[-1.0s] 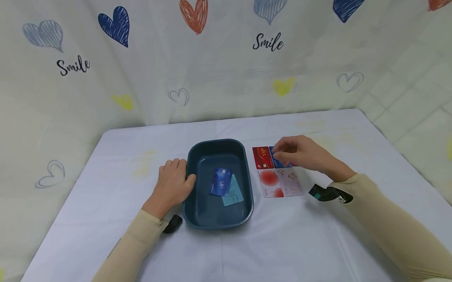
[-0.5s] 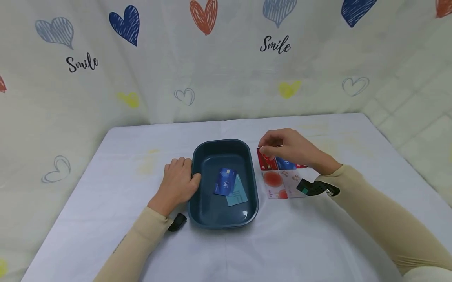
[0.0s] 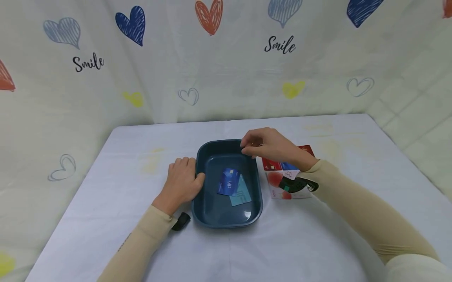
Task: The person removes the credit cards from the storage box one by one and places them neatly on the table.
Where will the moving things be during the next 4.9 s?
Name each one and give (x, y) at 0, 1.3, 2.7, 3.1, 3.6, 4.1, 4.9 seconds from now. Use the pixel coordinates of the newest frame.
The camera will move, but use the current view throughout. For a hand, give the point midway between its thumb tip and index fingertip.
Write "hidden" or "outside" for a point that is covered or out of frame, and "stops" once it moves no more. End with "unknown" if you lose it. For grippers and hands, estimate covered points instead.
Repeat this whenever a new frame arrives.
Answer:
right hand: (249, 150) (234, 163) (230, 181) (230, 180) (231, 182) (230, 181) (230, 176)

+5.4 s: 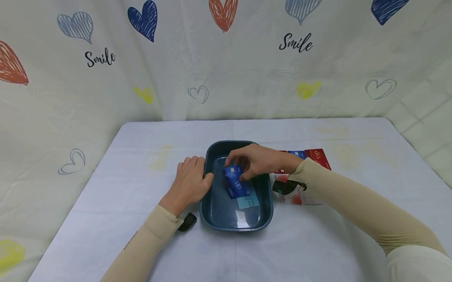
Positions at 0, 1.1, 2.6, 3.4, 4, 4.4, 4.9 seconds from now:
dark blue VIP card: (236, 181) (235, 176) (238, 172) (253, 172) (268, 169) (277, 166) (286, 166)
right hand: (238, 174) (239, 167) (245, 162) (260, 161) (276, 156) (287, 154) (297, 154)

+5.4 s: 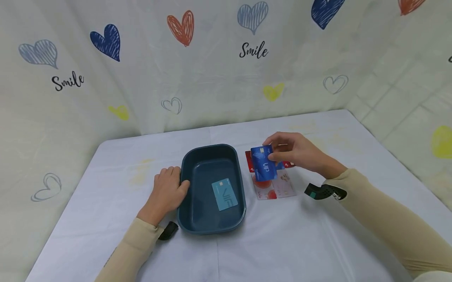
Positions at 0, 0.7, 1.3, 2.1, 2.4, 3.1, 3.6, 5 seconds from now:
dark blue VIP card: (263, 163) (278, 164) (287, 163) (288, 165) (294, 167) (299, 174) (299, 175) (279, 173)
right hand: (272, 151) (286, 154) (294, 152) (299, 156) (305, 159) (308, 166) (307, 167) (300, 152)

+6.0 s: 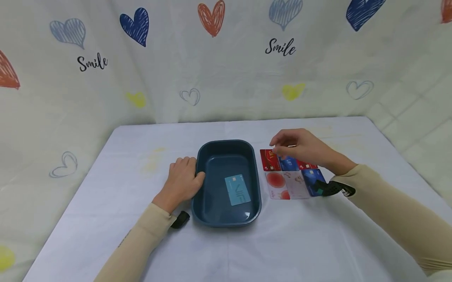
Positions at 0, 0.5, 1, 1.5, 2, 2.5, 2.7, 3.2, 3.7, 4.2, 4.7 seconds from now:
right hand: (278, 149) (255, 159) (236, 170) (231, 177) (232, 184) stops

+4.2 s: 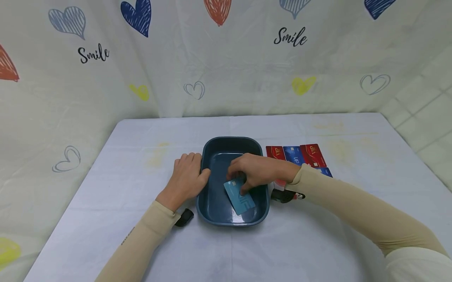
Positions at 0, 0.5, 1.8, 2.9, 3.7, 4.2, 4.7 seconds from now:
light teal VIP card: (239, 196) (238, 192) (232, 178) (241, 167) (280, 152) (300, 147) (315, 144)
right hand: (239, 188) (237, 186) (237, 167) (249, 155) (290, 140) (310, 134) (327, 132)

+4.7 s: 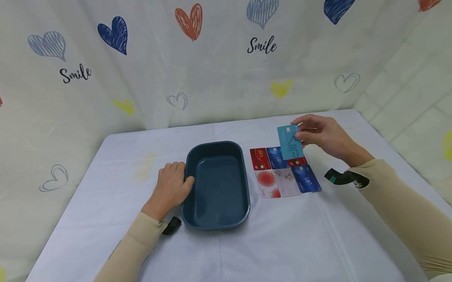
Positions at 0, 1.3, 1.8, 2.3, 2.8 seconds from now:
light teal VIP card: (290, 142) (311, 144) (313, 149) (311, 151) (311, 153)
right hand: (300, 130) (323, 134) (323, 138) (321, 141) (328, 139)

